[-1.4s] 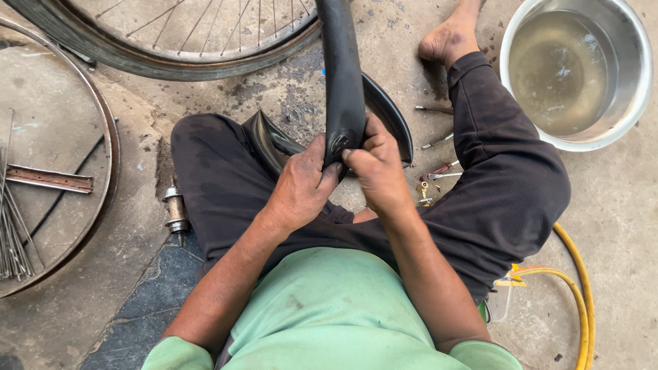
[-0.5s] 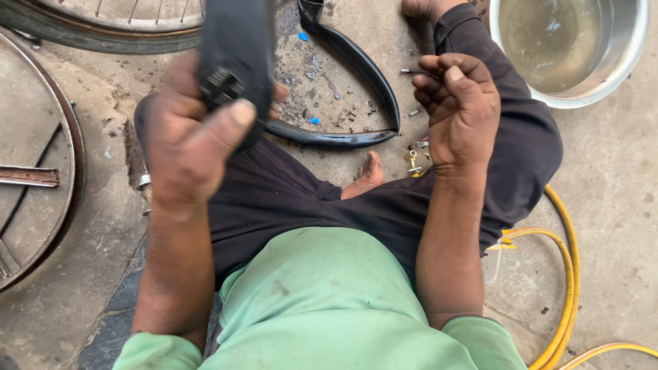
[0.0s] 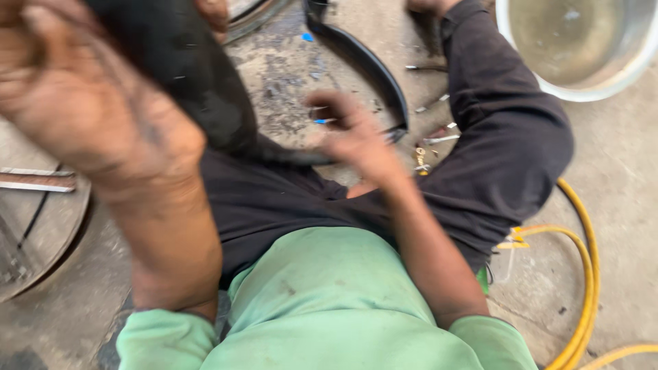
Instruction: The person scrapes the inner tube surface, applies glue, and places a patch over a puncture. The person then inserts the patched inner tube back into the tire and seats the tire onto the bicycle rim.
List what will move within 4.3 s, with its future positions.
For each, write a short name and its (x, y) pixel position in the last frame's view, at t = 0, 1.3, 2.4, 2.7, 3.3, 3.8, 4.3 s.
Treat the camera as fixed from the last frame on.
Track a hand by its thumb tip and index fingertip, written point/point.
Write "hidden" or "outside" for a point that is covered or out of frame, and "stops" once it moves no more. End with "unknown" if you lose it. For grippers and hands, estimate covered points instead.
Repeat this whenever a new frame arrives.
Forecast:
black rubber inner tube: (200, 82) (136, 106) (47, 32) outside outside (171, 143) (23, 66)
left hand: (78, 24)/outside (126, 196)/(149, 154) (118, 302)/(193, 251) outside/(0, 317) outside outside (17, 217)/(51, 155)
right hand: (309, 141)/(308, 101) (291, 31)/outside outside outside outside outside outside

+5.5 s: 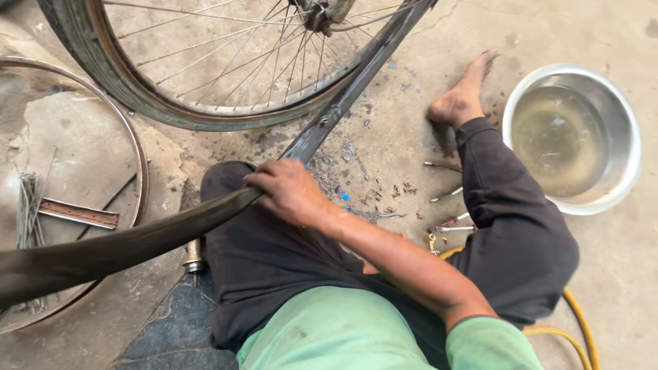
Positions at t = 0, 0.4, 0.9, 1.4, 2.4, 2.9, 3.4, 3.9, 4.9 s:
black rubber inner tube: (257, 190) (275, 204) (288, 174) outside (442, 84) outside (324, 60) (311, 54) (321, 83)
bicycle front wheel with tire: (267, 36) (267, 36) (267, 36) (267, 36) (267, 36) outside (315, 13) (319, 11) (324, 22)
left hand: (147, 292)/(188, 261) (166, 300)/(195, 262) (148, 283)/(164, 227) outside unknown
right hand: (258, 202)/(247, 181) (226, 334)/(203, 302) (380, 7)/outside (387, 45)/(417, 35) (277, 28)/outside outside (185, 38)/(210, 61) outside (220, 15)/(213, 38)

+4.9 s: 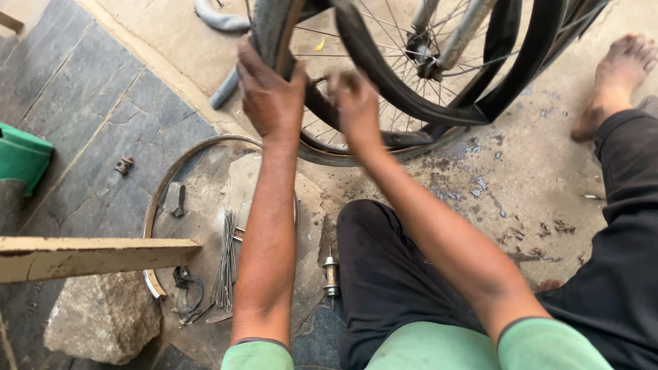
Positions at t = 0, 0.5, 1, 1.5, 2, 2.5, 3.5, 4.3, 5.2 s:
black rubber inner tube: (422, 105) (438, 86) (426, 93) (433, 92) (434, 98) (427, 99) (430, 109) (425, 100) (344, 117)
bicycle front wheel with tire: (416, 51) (412, 60) (406, 75) (409, 72) (418, 70) (416, 68) (422, 61) (420, 58) hidden
left hand: (301, 62)/(237, 38) (287, 78)/(243, 25) (281, 72)/(246, 36) (278, 82)/(247, 26) (272, 66)/(251, 21) (271, 74)/(249, 21) (267, 87)/(252, 84) (275, 104)/(248, 87) unknown
right hand: (330, 72)/(330, 89) (311, 132)/(313, 119) (302, 129)/(303, 129) (300, 126)/(298, 107) (297, 96)/(299, 84) (287, 104)/(299, 92) (288, 105)/(304, 94) (290, 102)/(304, 91) (353, 163)/(355, 146)

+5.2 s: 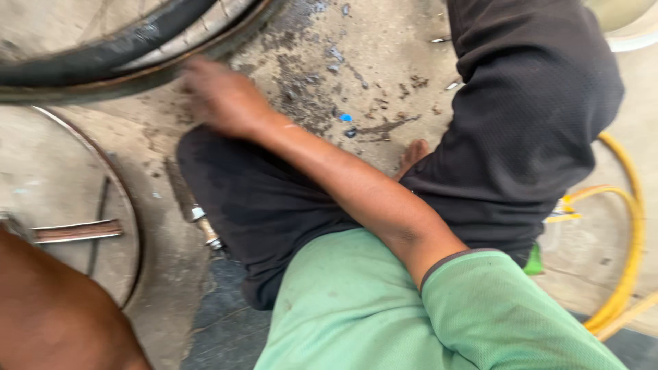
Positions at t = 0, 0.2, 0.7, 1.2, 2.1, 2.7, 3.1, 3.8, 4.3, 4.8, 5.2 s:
black rubber inner tube: (113, 49) (113, 49) (113, 49) (113, 49) (200, 9) (219, 22) (216, 13) (189, 27) (178, 38) outside (259, 19)
bicycle front wheel with tire: hidden hidden (133, 15) outside outside outside outside outside outside outside outside
right hand: (189, 98)/(180, 72) (311, 85)/(323, 78) (355, 101)/(358, 98) (298, 90)/(293, 84) (9, 45)/outside (12, 54)/(26, 67) (26, 61)/(27, 68) (66, 32)/(40, 54) (74, 41)/(47, 56) (179, 101)/(143, 57) (184, 136)/(155, 97)

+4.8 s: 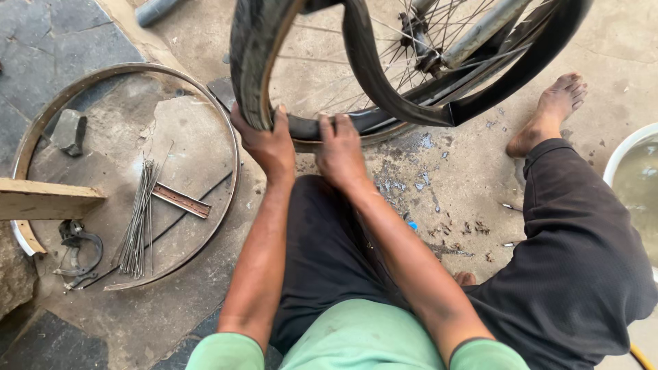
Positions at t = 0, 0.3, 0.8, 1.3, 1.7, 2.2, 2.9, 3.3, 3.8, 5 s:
black rubber inner tube: (416, 113) (409, 126) (392, 124) (410, 75) (373, 105) (349, 82) (431, 96) (421, 106) (410, 114) (423, 95)
bicycle front wheel with tire: (406, 46) (406, 49) (412, 40) (387, 34) (398, 31) (398, 31) (397, 46) (397, 63) (398, 60) (435, 18)
left hand: (283, 113)/(237, 103) (272, 123)/(244, 105) (281, 138)/(229, 119) (395, 180)/(386, 140) (342, 160)/(322, 110) (352, 81)/(400, 64) (293, 129)/(231, 120) (283, 114)/(243, 113) (273, 131)/(245, 117) (326, 94)/(284, 65)
right hand: (326, 146)/(326, 114) (310, 169)/(311, 137) (489, 147)/(457, 135) (484, 47)/outside (497, 50)/(523, 26) (506, 47)/(529, 39) (373, 144)/(386, 127) (353, 143)/(358, 128) (339, 162)/(339, 142) (303, 151)/(304, 138)

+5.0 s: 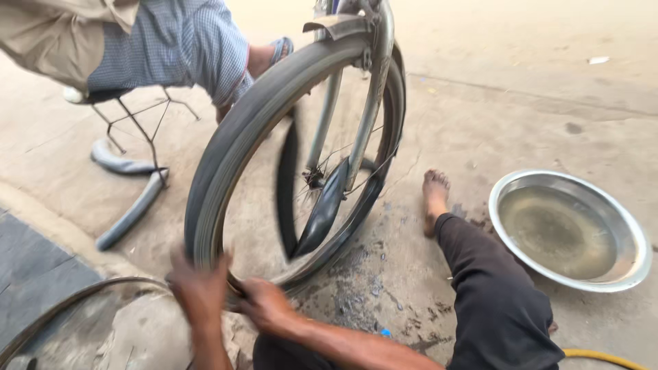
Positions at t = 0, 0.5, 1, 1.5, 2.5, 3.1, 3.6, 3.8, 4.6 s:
black rubber inner tube: (324, 211) (346, 187) (341, 185) (338, 177) (333, 179) (336, 191) (327, 184) (326, 182) (345, 224)
bicycle front wheel with tire: (303, 164) (311, 174) (303, 170) (306, 163) (305, 170) (312, 183) (294, 174) (295, 174) (287, 180)
left hand: (237, 237)/(199, 228) (247, 188)/(197, 148) (233, 270)/(187, 283) (217, 280)/(185, 278) (260, 125)/(226, 103) (240, 142)/(207, 125) (180, 231)/(171, 225) (198, 239)/(156, 236) (264, 284)/(238, 268)
right hand: (236, 289)/(235, 278) (267, 275)/(270, 264) (269, 298)/(269, 268) (256, 303)/(258, 286) (195, 234)/(186, 221) (204, 240)/(201, 224) (357, 205)/(357, 204) (351, 202)/(355, 196) (362, 236)/(366, 239)

